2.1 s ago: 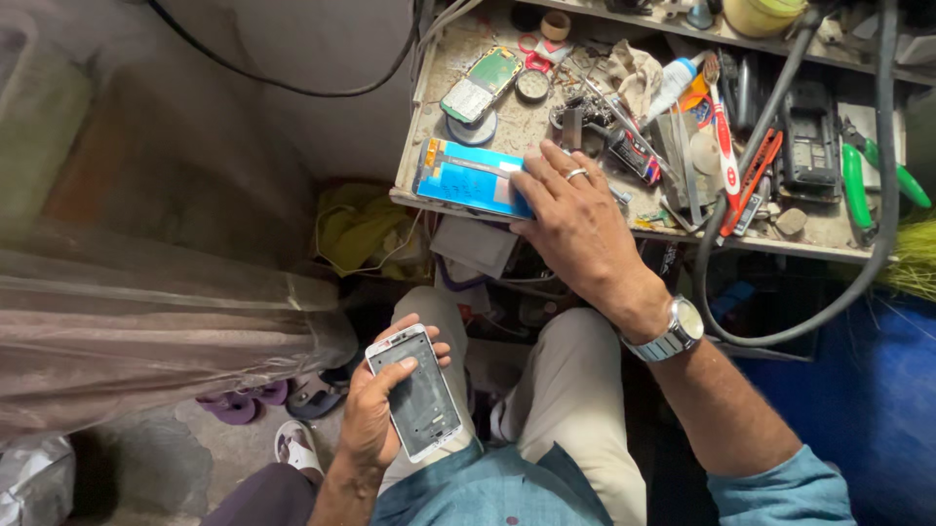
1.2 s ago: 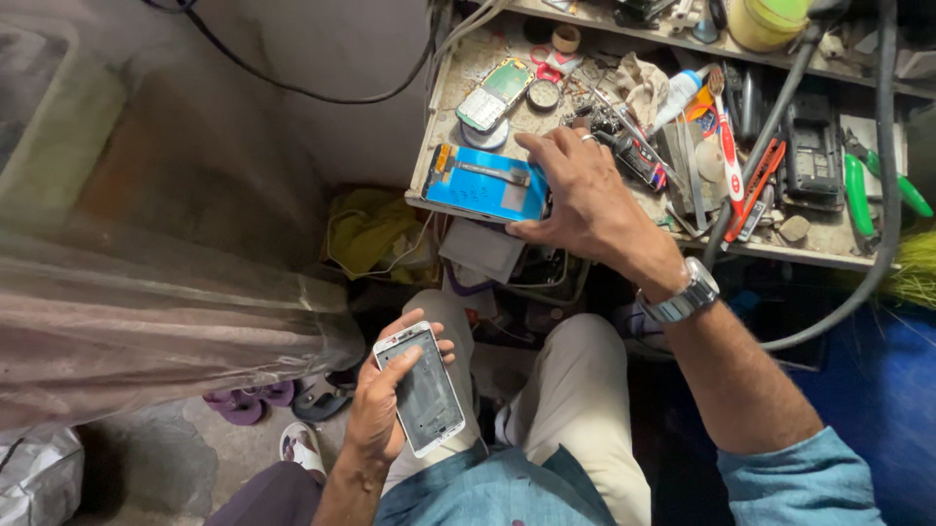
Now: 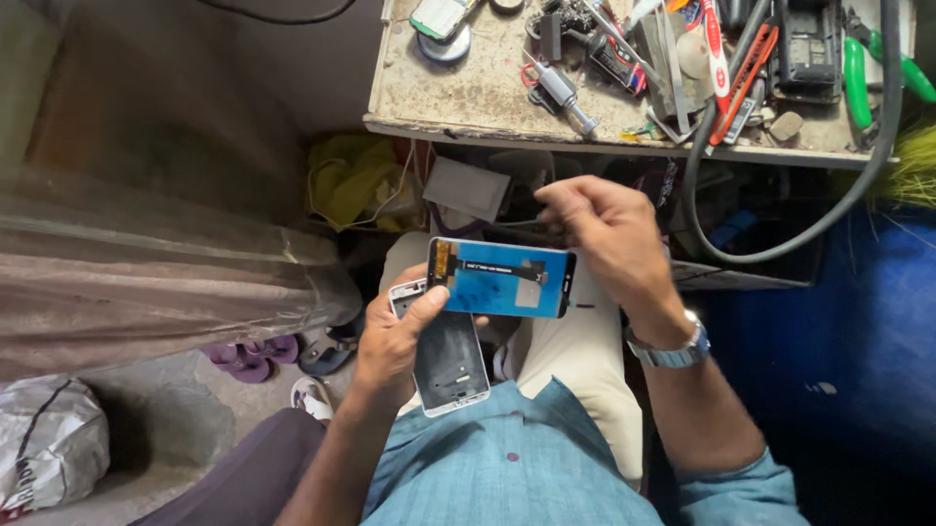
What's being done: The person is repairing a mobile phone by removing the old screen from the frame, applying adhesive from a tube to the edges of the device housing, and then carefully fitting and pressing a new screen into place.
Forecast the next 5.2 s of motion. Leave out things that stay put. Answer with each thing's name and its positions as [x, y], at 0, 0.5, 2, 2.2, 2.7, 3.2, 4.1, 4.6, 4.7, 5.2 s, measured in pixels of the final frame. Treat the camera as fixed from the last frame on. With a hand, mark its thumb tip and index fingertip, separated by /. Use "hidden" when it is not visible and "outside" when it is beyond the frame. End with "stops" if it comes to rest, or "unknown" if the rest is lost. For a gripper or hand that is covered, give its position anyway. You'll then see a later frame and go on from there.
white phone housing frame: [442, 349] [429, 338] [406, 327] [406, 328] [405, 327] [397, 326] stops
replacement phone screen with blue backing: [500, 279] [472, 254] [592, 248] [590, 249] [591, 247] [581, 374] [653, 485] [614, 244] [599, 234] [583, 236]
left hand: [438, 292]/[455, 266] [415, 276]/[427, 249] [360, 269]/[397, 250] [359, 268]/[397, 249] [357, 269]/[395, 249] [348, 269]/[385, 250] stops
right hand: [556, 196]/[542, 200] [597, 223]/[635, 178] [665, 237]/[539, 210] [665, 231]/[536, 211] [666, 224]/[536, 216] [598, 365]/[547, 354] [689, 479]/[619, 455] [681, 216]/[584, 221] [663, 199]/[569, 201] [644, 200]/[554, 205]

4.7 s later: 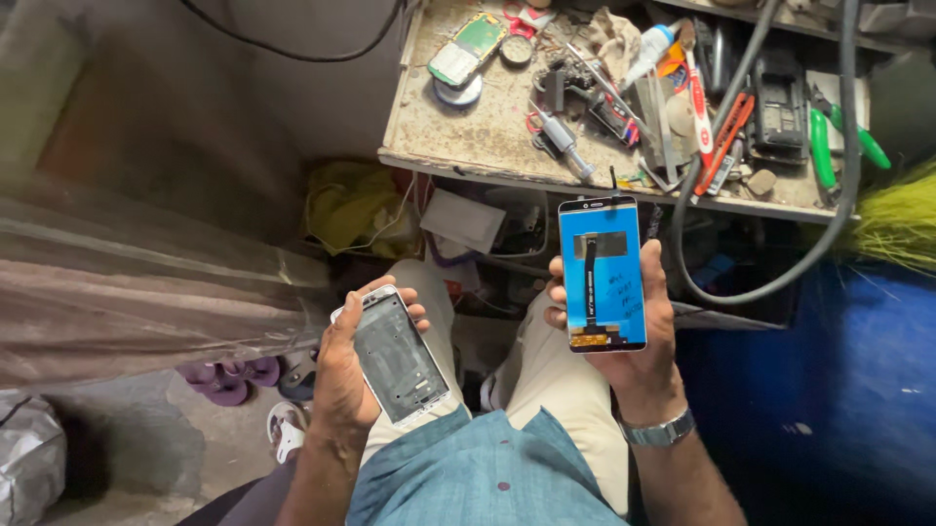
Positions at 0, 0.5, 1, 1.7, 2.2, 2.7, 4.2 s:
white phone housing frame: [395, 357] [398, 353] [403, 352] [402, 350] [403, 350] [393, 325] [392, 308]
replacement phone screen with blue backing: [603, 275] [587, 276] [588, 275] [586, 276] [588, 277] [583, 283] [574, 291]
left hand: [347, 295]/[388, 281] [352, 292]/[392, 278] [352, 289]/[395, 277] [339, 289]/[395, 274] [339, 289]/[396, 274] [305, 275]/[369, 257] [292, 266]/[358, 240]
right hand: [662, 246]/[576, 242] [644, 245]/[562, 245] [645, 248]/[558, 248] [637, 248]/[554, 249] [637, 251]/[558, 247] [644, 265]/[562, 244] [630, 275]/[553, 250]

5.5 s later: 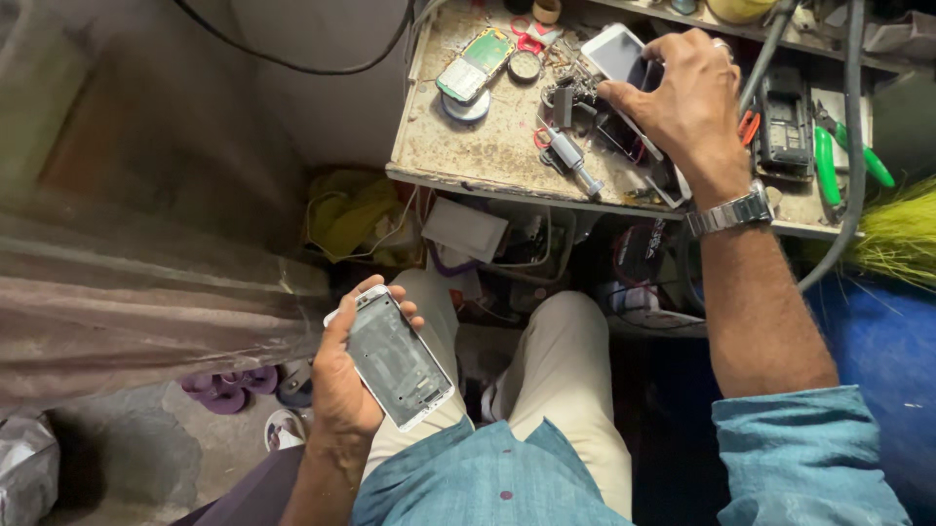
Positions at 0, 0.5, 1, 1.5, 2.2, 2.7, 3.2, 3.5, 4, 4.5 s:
white phone housing frame: [390, 358] [410, 325] [518, 371] [500, 344] [491, 337] [489, 346] stops
orange utility knife: [749, 129] [749, 129] [749, 129] [749, 129] [649, 300] [512, 372] [493, 380] [498, 377] [495, 377] [491, 380]
left hand: [345, 298]/[378, 280] [336, 280]/[370, 248] [433, 311]/[476, 280] [472, 288]/[509, 262] [434, 287]/[475, 252] [433, 304]/[477, 268] [429, 309]/[474, 274] stops
right hand: [604, 94]/[653, 56] [515, 323]/[521, 279] [561, 319]/[537, 299] [720, 164]/[733, 168] [632, 289]/[642, 279] [498, 366]/[499, 338] [477, 376]/[476, 348] [481, 373]/[483, 343] [478, 371]/[480, 345] [475, 374]/[476, 350]

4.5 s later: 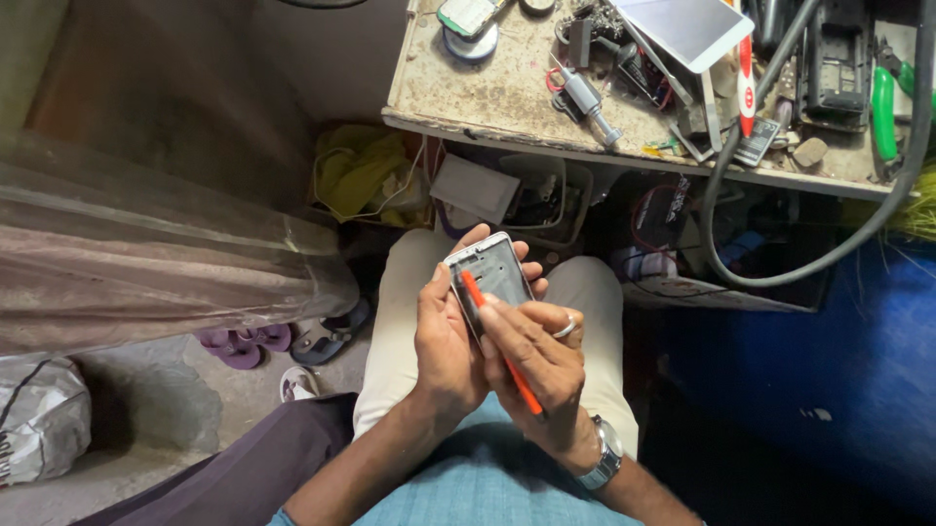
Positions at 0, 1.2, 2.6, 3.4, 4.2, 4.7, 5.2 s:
orange utility knife: [502, 342] [506, 340] [518, 328] [509, 336] [521, 326] [536, 313] [537, 317]
right hand: [486, 336]/[488, 310] [489, 334]/[495, 304] [503, 325]/[506, 294] [491, 334]/[498, 301] [503, 322]/[507, 289] [518, 304]/[526, 271] [521, 311]/[529, 275]

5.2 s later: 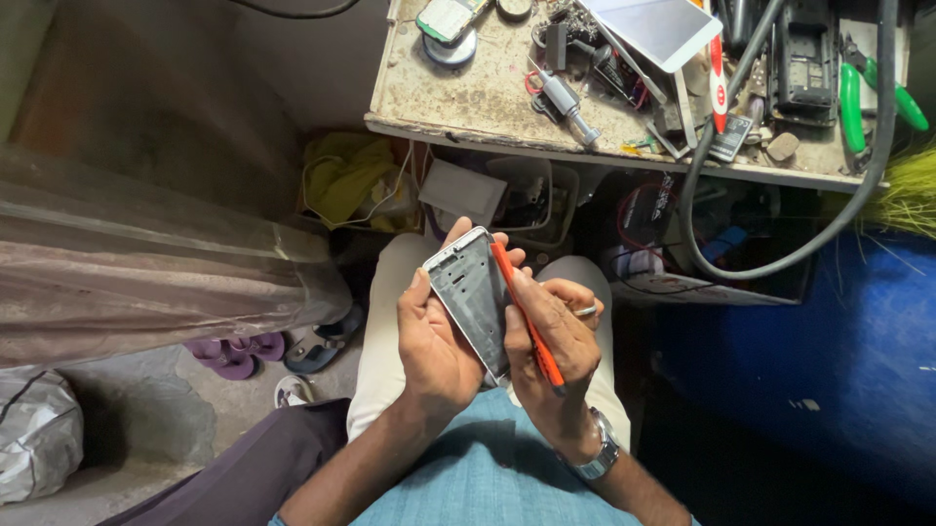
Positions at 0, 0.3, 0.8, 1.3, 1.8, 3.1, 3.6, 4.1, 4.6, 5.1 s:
white phone housing frame: [480, 304] [477, 304] [479, 305] [481, 303] [482, 301] [436, 310] [433, 301] [437, 276] [457, 279] [457, 282]
orange utility knife: [528, 316] [524, 315] [521, 318] [511, 332] [498, 336] [526, 94] stops
red and white toothbrush: [717, 56] [717, 56] [717, 56] [717, 56] [717, 56] [717, 56] [723, 75] [567, 258] [465, 322] [499, 289]
left hand: [419, 269]/[468, 222] [417, 271]/[467, 222] [423, 268]/[471, 221] [423, 267]/[473, 221] [422, 265]/[470, 222] [372, 275]/[417, 229] [368, 262]/[416, 217] [371, 250]/[410, 195] [392, 251]/[436, 192] [395, 248]/[439, 194]
right hand: [511, 310]/[518, 274] [504, 311]/[513, 276] [505, 313]/[510, 278] [492, 330]/[496, 297] [478, 334]/[483, 303] [732, 97]/[749, 105] [723, 107]/[748, 89] [596, 279]/[588, 256] [493, 321]/[480, 286] [501, 307]/[479, 281]

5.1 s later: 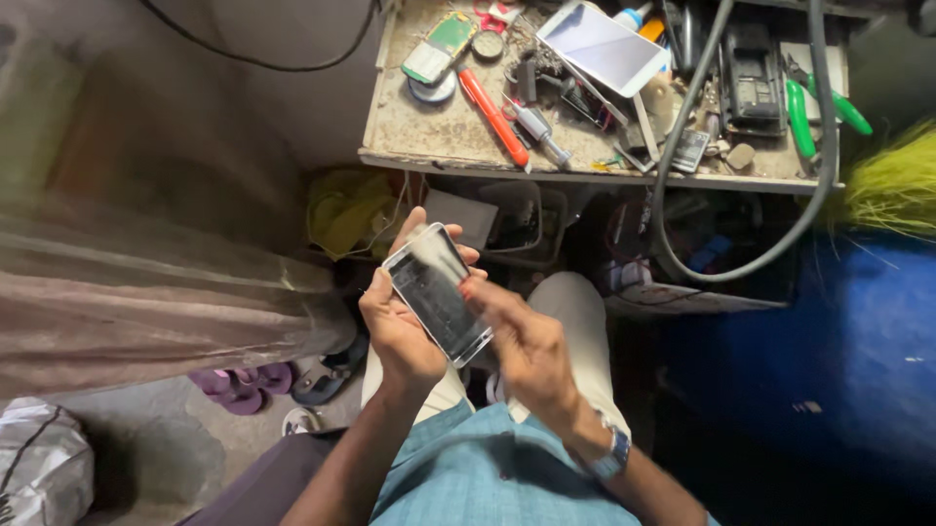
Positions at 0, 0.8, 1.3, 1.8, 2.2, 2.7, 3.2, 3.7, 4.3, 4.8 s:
white phone housing frame: [442, 294] [442, 285] [440, 280] [404, 269] [408, 278] [383, 271] [434, 288] [436, 285] [441, 285] [387, 273]
red and white toothbrush: [472, 292] [486, 273] [452, 296] [504, 312] [482, 303] [489, 338] [475, 280] [474, 271] [475, 267] [478, 341]
left hand: [380, 264]/[421, 212] [373, 254]/[416, 201] [355, 248]/[420, 194] [312, 238]/[374, 181] [322, 246]/[384, 190] [296, 250]/[356, 188] [349, 257]/[412, 202] [352, 257]/[414, 201] [358, 253]/[418, 202] [291, 249]/[347, 189]
right hand: [484, 315]/[462, 292] [482, 313]/[470, 278] [476, 329]/[458, 298] [511, 351]/[494, 318] [486, 339]/[470, 304] [503, 355]/[490, 318] [485, 318]/[470, 283] [480, 317]/[468, 282] [493, 301]/[486, 265] [499, 367]/[483, 337]

